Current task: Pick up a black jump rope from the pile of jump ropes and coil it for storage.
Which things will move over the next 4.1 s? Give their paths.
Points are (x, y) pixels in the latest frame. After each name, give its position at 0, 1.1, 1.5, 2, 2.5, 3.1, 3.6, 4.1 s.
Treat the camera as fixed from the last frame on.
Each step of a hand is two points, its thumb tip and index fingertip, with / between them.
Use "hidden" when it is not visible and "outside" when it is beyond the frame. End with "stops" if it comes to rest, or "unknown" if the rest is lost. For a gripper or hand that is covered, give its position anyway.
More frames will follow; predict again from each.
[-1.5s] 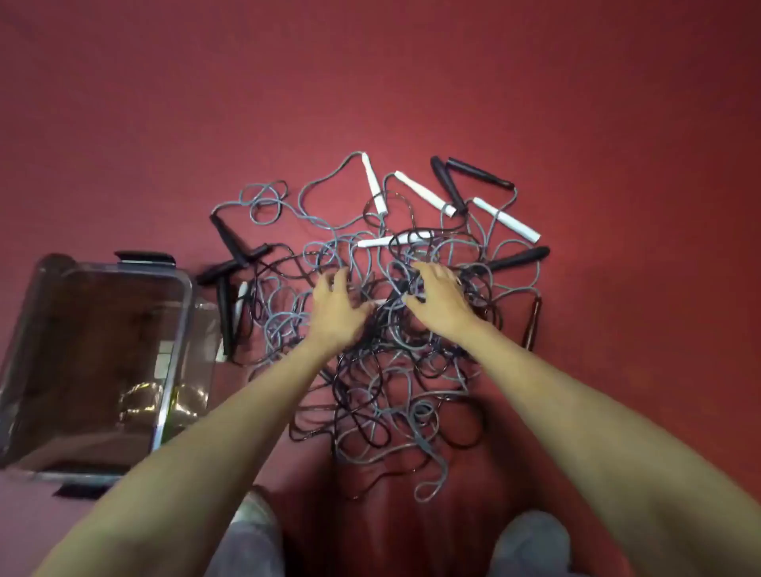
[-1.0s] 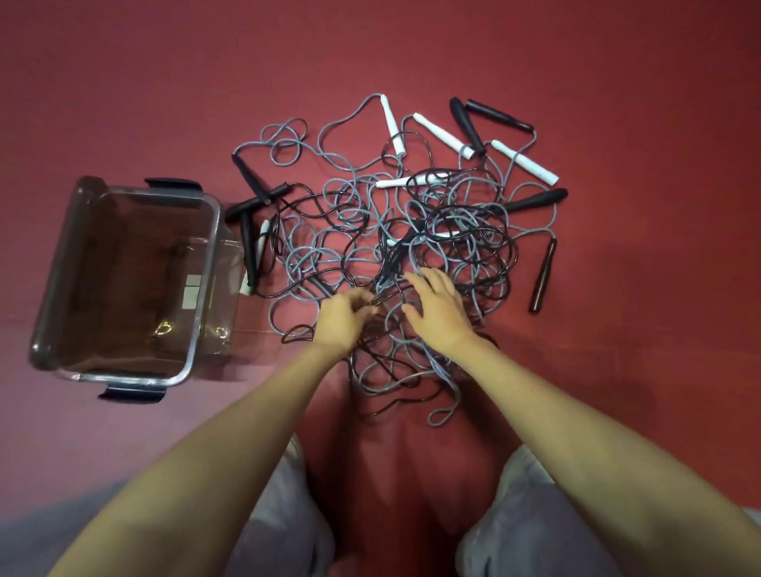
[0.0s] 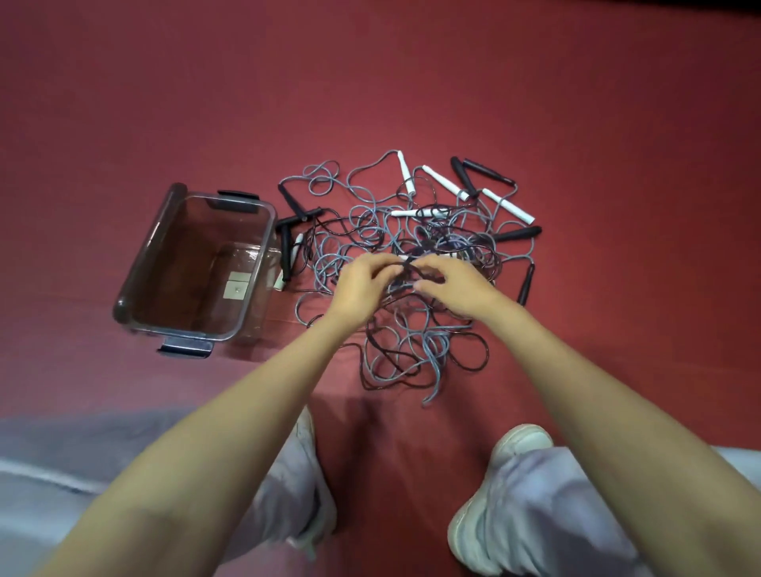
black jump rope with thick handles: (407, 268) (398, 268) (407, 261) (412, 267) (428, 257) (426, 263) (425, 231) (449, 238)
left hand: (399, 268)/(403, 265) (389, 268)/(393, 269) (352, 277)/(355, 281) (395, 247)/(398, 243) (410, 246)/(407, 260) (417, 264)/(416, 263) (409, 227)/(408, 222) (461, 245)/(447, 238)
right hand: (417, 284)/(410, 269) (405, 267)/(400, 268) (462, 240)/(455, 229) (460, 297)/(463, 282) (462, 269)/(469, 261) (448, 266)/(449, 261) (460, 234)/(474, 245) (450, 244)/(495, 249)

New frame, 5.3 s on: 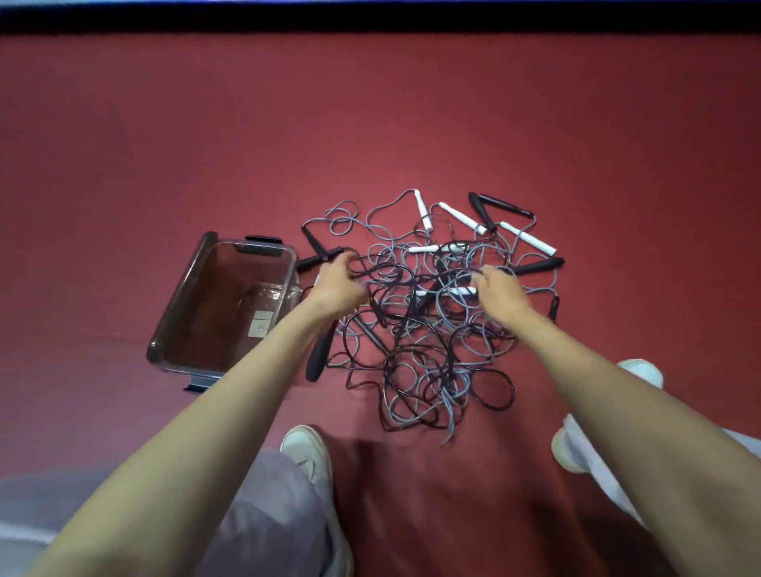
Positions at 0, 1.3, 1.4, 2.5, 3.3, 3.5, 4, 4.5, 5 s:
black jump rope with thick handles: (386, 297) (447, 305) (435, 293) (518, 268) (496, 188) (497, 200) (536, 138) (580, 207) (505, 112)
left hand: (364, 296)/(359, 259) (456, 292)/(451, 297) (438, 260)/(441, 264) (578, 153)/(570, 172) (551, 118)/(505, 30) (555, 125)/(524, 36) (538, 149)/(526, 141) (607, 238)/(585, 207) (550, 59)/(528, 45)
right hand: (477, 278)/(477, 285) (465, 275)/(466, 290) (466, 274)/(472, 287) (586, 155)/(594, 207) (525, 158)/(542, 78) (549, 108)/(538, 108) (641, 82)/(642, 40) (688, 39)/outside (524, 186)/(505, 169)

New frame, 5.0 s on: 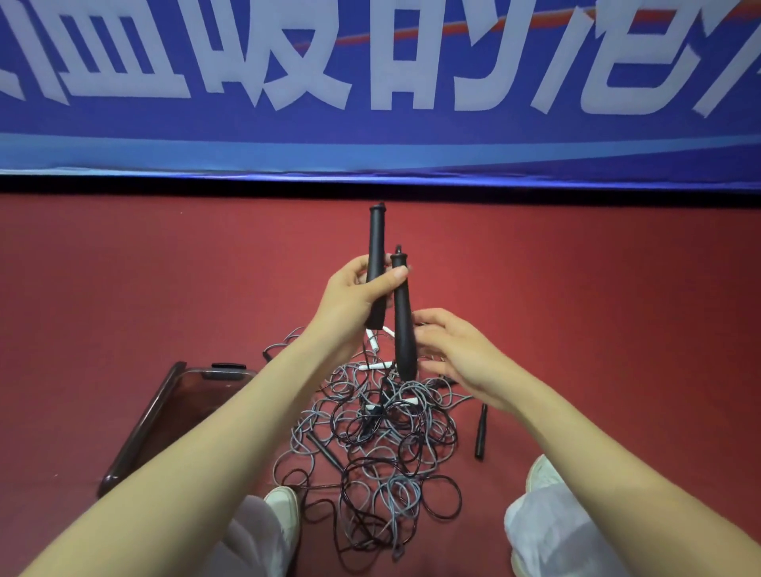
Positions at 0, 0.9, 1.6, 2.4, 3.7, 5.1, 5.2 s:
black jump rope with thick handles: (391, 295) (425, 298) (426, 327) (415, 293) (431, 275) (432, 305) (428, 301)
left hand: (407, 274)/(399, 264) (416, 292)/(416, 289) (398, 279)/(393, 292) (391, 255)/(387, 277) (416, 257)/(414, 253) (432, 277)/(434, 283) (425, 272)/(425, 274)
right hand: (409, 332)/(399, 321) (410, 309)/(409, 284) (422, 327)/(408, 322) (417, 311)/(428, 289) (408, 306)/(411, 293) (395, 329)/(401, 327) (399, 311)/(398, 312)

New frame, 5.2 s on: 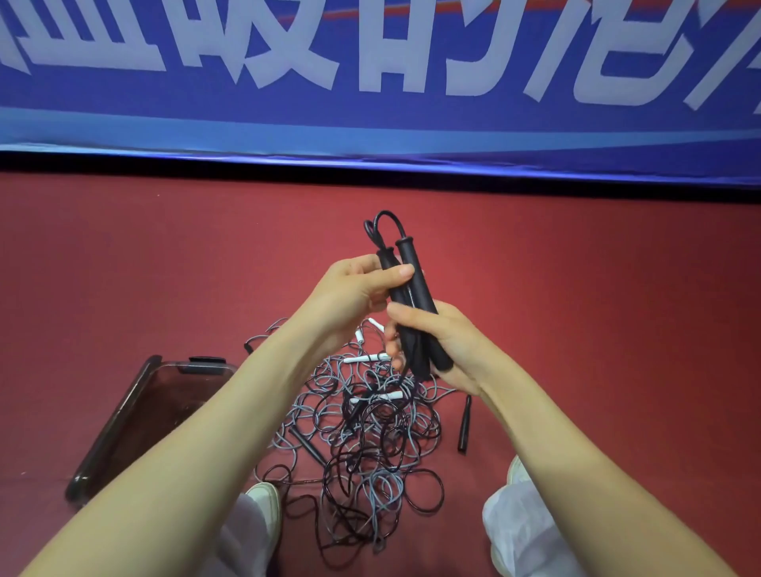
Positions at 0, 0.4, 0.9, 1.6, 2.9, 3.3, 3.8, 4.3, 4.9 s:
black jump rope with thick handles: (413, 303) (391, 277) (391, 279) (388, 285) (377, 326) (376, 390) (435, 276) (424, 254) (435, 258)
left hand: (410, 273)/(410, 274) (392, 246)/(392, 247) (394, 245)/(393, 244) (395, 256)/(401, 259) (380, 345)/(394, 341) (390, 360)/(386, 363) (420, 293)/(433, 329) (410, 285)/(410, 286) (423, 301)/(444, 277)
right hand: (381, 316)/(381, 314) (378, 322)/(392, 264) (376, 315)/(409, 241) (376, 320)/(402, 252) (396, 368)/(385, 352) (406, 424)/(407, 398) (441, 305)/(460, 267) (418, 289)/(445, 231) (438, 258)/(429, 243)

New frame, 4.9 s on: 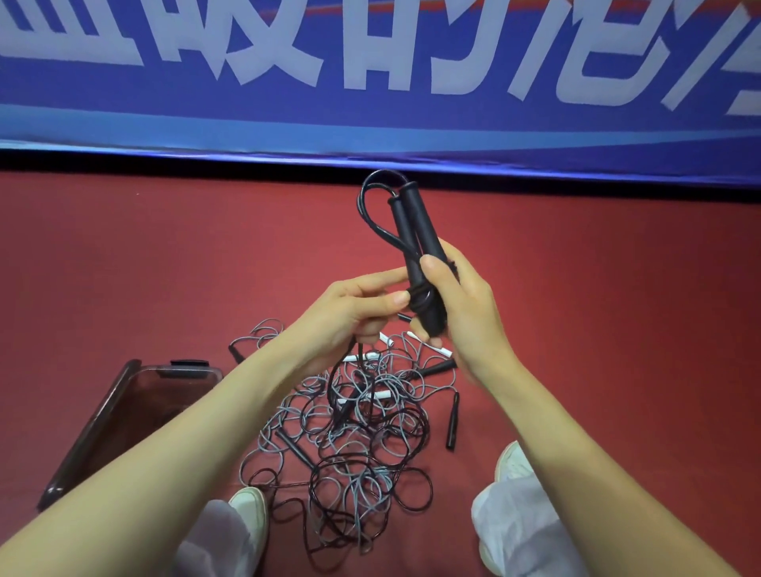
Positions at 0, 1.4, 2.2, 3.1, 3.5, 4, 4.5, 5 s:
black jump rope with thick handles: (419, 256) (428, 253) (416, 278) (379, 372) (410, 302) (404, 279) (397, 286) (419, 280)
left hand: (408, 300)/(428, 275) (398, 286)/(407, 298) (400, 304)/(407, 292) (382, 336)/(381, 335) (393, 294)/(390, 323) (398, 316)/(381, 319) (383, 304)/(391, 295) (387, 291)/(391, 319)
right hand: (422, 256)/(413, 240) (422, 273)/(448, 221) (434, 264)/(407, 287) (370, 382)/(394, 376) (408, 313)/(422, 274) (396, 296)/(405, 258) (377, 306)/(398, 267) (426, 259)/(406, 278)

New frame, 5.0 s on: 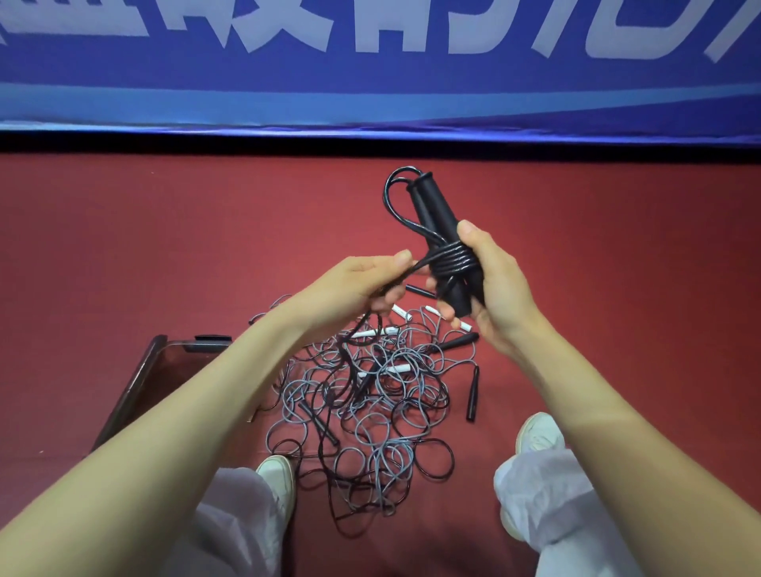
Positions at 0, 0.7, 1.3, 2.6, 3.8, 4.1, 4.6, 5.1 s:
black jump rope with thick handles: (447, 246) (426, 312) (447, 245) (417, 348) (435, 243) (464, 238) (464, 266) (427, 344)
left hand: (414, 259)/(417, 289) (388, 310)/(395, 306) (427, 265)/(433, 304) (414, 328)/(409, 323) (404, 252)/(391, 260) (414, 264)/(415, 288) (375, 267)/(385, 273) (416, 321)/(411, 321)
right hand: (455, 224)/(433, 245) (439, 298)/(400, 327) (440, 265)/(453, 222) (405, 349)/(430, 341) (427, 253)/(436, 242) (460, 224)/(461, 226) (463, 226)/(439, 265) (404, 342)/(422, 342)

